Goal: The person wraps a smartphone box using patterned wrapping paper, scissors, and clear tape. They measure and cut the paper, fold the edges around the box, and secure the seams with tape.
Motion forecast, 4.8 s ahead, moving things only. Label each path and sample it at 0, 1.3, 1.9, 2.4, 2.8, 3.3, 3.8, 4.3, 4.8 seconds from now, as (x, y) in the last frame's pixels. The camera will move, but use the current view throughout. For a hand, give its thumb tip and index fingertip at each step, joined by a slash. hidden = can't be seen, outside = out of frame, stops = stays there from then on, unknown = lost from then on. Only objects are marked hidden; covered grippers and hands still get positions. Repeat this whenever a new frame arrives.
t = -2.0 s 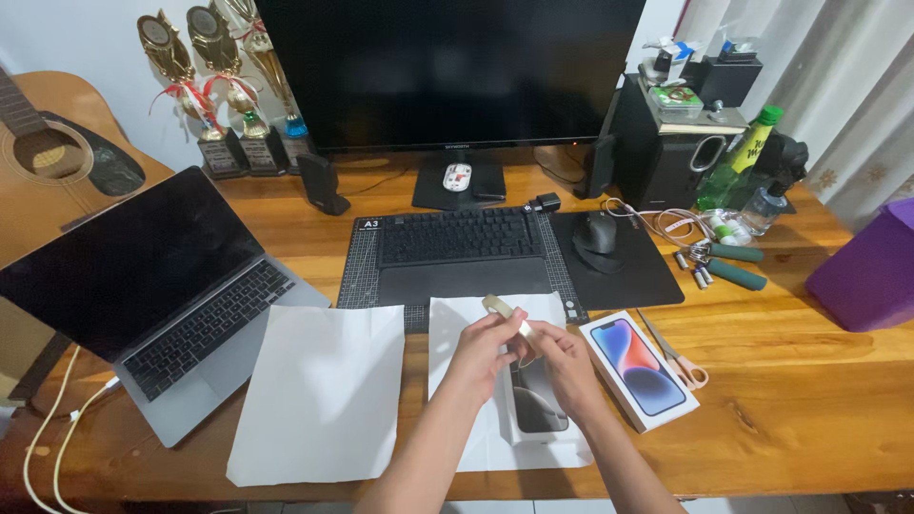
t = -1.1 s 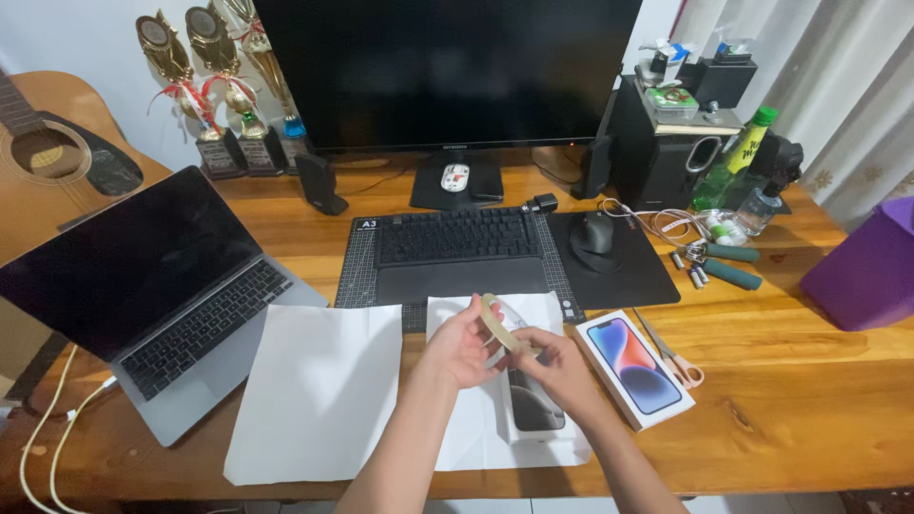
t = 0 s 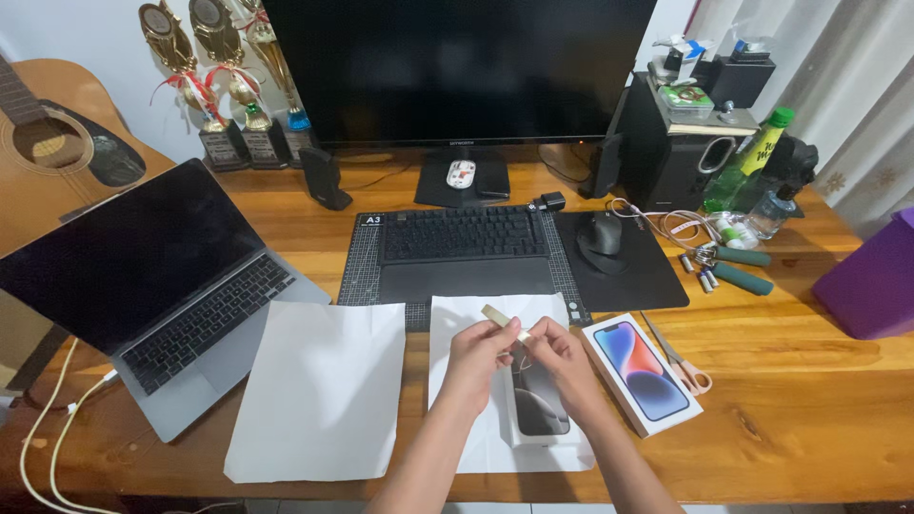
roll of clear tape: (507, 326) (515, 320) (510, 320) (511, 314) (514, 318) (514, 319) (511, 320) (513, 324) (505, 304)
left hand: (516, 324)/(516, 334) (489, 294)/(494, 303) (474, 285)/(497, 307) (527, 315)/(530, 317) (514, 305)/(524, 313) (495, 292)/(509, 305) (488, 288)/(505, 301) (495, 304)/(492, 323) (513, 330)/(504, 310)
right hand: (530, 340)/(529, 349) (532, 329)/(536, 342) (537, 332)/(524, 335) (534, 324)/(525, 329) (534, 333)/(518, 326) (532, 336)/(514, 331) (531, 334)/(509, 324) (532, 330)/(513, 334) (545, 302)/(542, 289)

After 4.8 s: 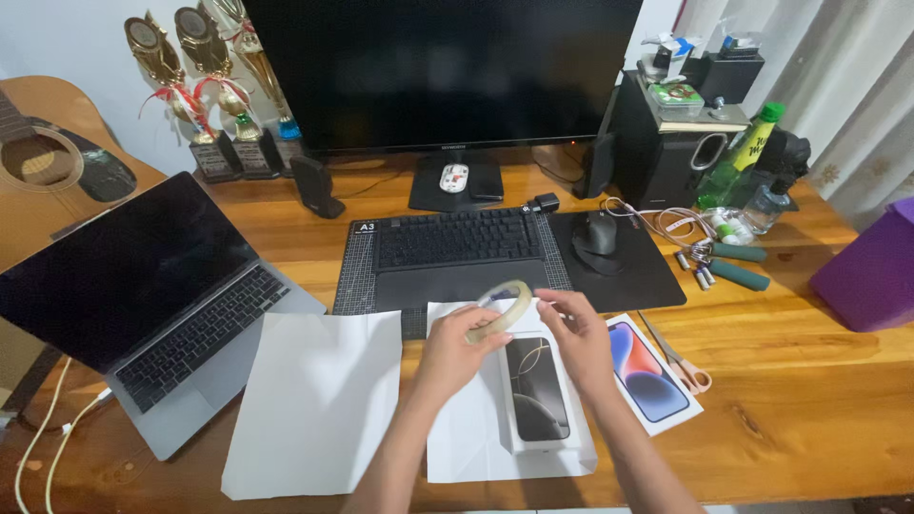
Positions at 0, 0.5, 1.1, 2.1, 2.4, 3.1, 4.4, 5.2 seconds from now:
roll of clear tape: (500, 311) (504, 311) (504, 312) (498, 321) (496, 323) (493, 325) (498, 336) (532, 357)
left hand: (508, 338)/(499, 318) (527, 348)/(514, 332) (530, 350)/(519, 336) (529, 360)/(514, 343) (526, 362)/(513, 343) (524, 364)/(508, 346) (532, 367)/(512, 362) (558, 380)/(525, 306)
right hand: (541, 308)/(536, 295) (540, 316)/(536, 306) (538, 322)/(537, 309) (533, 328)/(531, 318) (531, 329)/(530, 322) (528, 339)/(528, 329) (542, 333)/(538, 302) (538, 321)/(534, 316)

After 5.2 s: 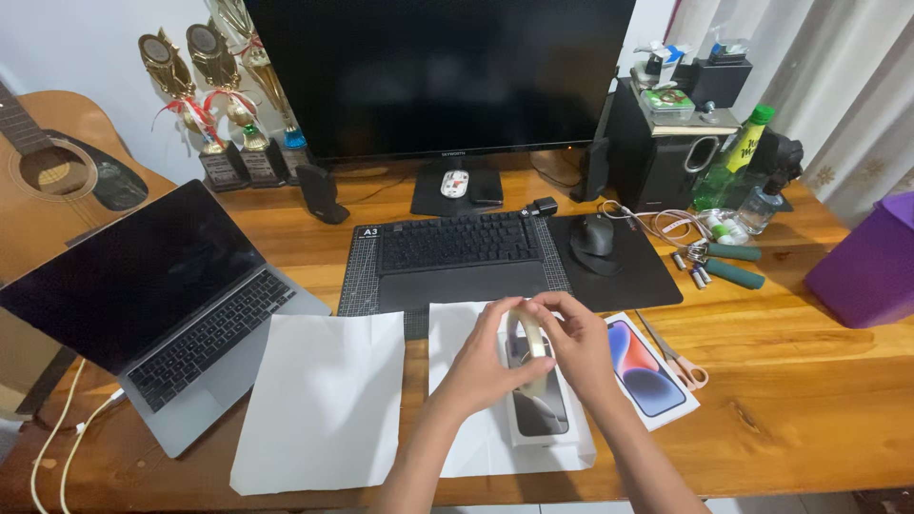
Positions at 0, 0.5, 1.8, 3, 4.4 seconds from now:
roll of clear tape: (527, 347) (528, 375) (546, 397) (532, 380) (462, 378)
pink-handled scissors: (674, 357) (674, 357) (674, 357) (663, 376) (625, 336)
left hand: (552, 368)/(519, 298) (555, 351)/(526, 334) (577, 353)/(576, 322) (546, 379)/(556, 319) (467, 375)/(472, 303)
right hand: (533, 313)/(529, 308) (549, 307)/(548, 307) (624, 319)/(619, 307) (662, 402)/(638, 355) (634, 360)/(627, 345)

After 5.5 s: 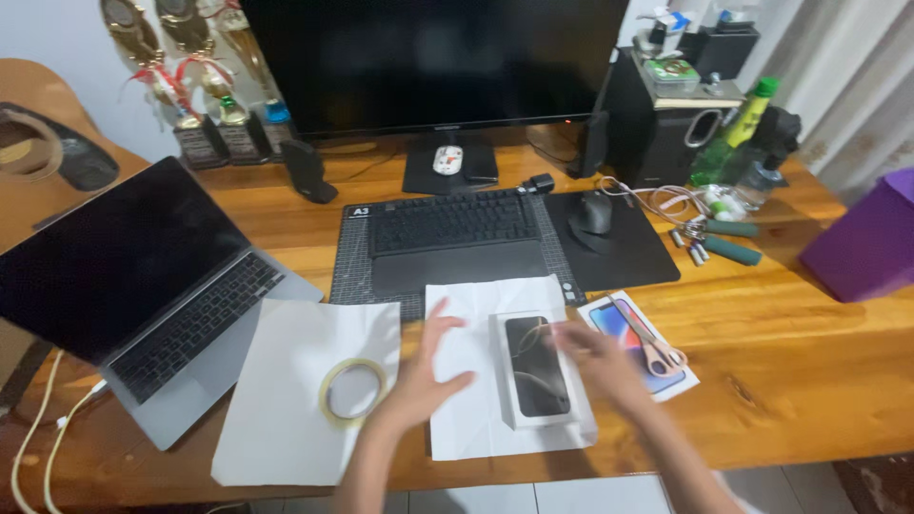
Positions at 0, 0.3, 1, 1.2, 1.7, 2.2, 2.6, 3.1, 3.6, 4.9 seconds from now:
white box with black phone picture: (536, 368) (536, 368) (536, 367) (532, 368) (528, 373) (531, 371) (531, 373) (530, 368) (532, 369) (532, 345)
red and yellow patterned wrapping paper with white back: (494, 368) (494, 368) (494, 368) (492, 360) (482, 354) (480, 347) (476, 348) (486, 359) (497, 360) (527, 363)
left hand: (476, 376)/(465, 316) (526, 388)/(504, 300) (548, 392)/(543, 351) (548, 394)/(547, 351) (537, 393)/(564, 339) (536, 392)/(560, 326) (532, 391)/(556, 331) (450, 342)/(434, 314) (467, 355)/(466, 361) (493, 304)/(499, 301)
right hand: (558, 342)/(553, 334) (526, 345)/(520, 340) (579, 360)/(590, 331) (567, 367)/(587, 328) (563, 375)/(595, 329) (555, 386)/(585, 342) (531, 394)/(577, 344) (510, 402)/(580, 346) (511, 407)/(584, 349) (559, 391)/(607, 339)

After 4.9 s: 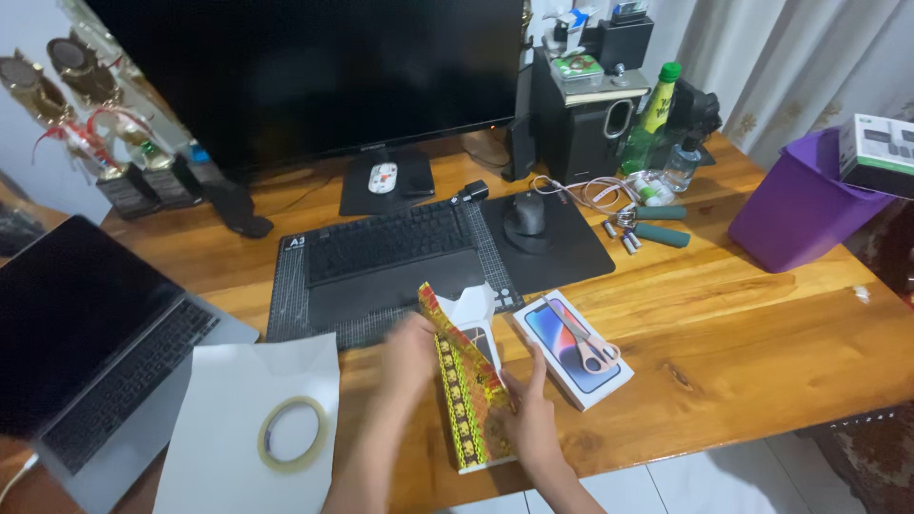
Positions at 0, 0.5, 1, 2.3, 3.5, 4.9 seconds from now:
white box with black phone picture: (481, 363) (476, 355) (467, 348) hidden hidden hidden
red and yellow patterned wrapping paper with white back: (470, 385) (462, 382) (455, 376) (469, 372) (463, 386) (446, 424)
left hand: (422, 333)/(430, 328) (417, 296)/(448, 307) (417, 301)/(431, 300) (488, 399)/(478, 357) (485, 415)/(478, 389) (435, 409)/(440, 406)
right hand: (498, 412)/(538, 351) (492, 411)/(529, 347) (488, 409)/(523, 345) (506, 398)/(549, 352) (503, 399)/(510, 333) (460, 399)/(445, 337)

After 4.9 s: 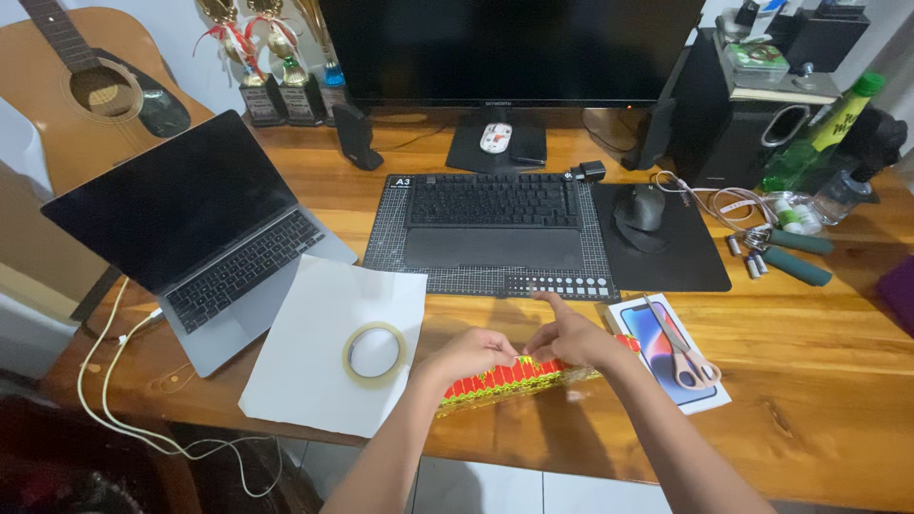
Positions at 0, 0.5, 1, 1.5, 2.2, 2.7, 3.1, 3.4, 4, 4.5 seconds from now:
red and yellow patterned wrapping paper with white back: (521, 378) (523, 373) (533, 369) (534, 370) (539, 360) (530, 349) (529, 353) (518, 356) (543, 354) (555, 350)
left hand: (510, 361)/(513, 360) (510, 358)/(510, 358) (513, 356)/(509, 356) (516, 358)/(505, 359) (427, 334)/(435, 322) (444, 355)/(447, 339) (452, 352)/(458, 338) (428, 351)/(435, 341) (466, 355)/(441, 331) (466, 349)/(460, 336)
right hand: (538, 360)/(535, 298) (547, 352)/(533, 294) (529, 370)/(531, 311) (533, 384)/(531, 320) (542, 366)/(543, 312) (535, 358)/(552, 304) (536, 362)/(557, 310) (528, 364)/(544, 312) (542, 362)/(554, 310) (545, 361)/(560, 308)

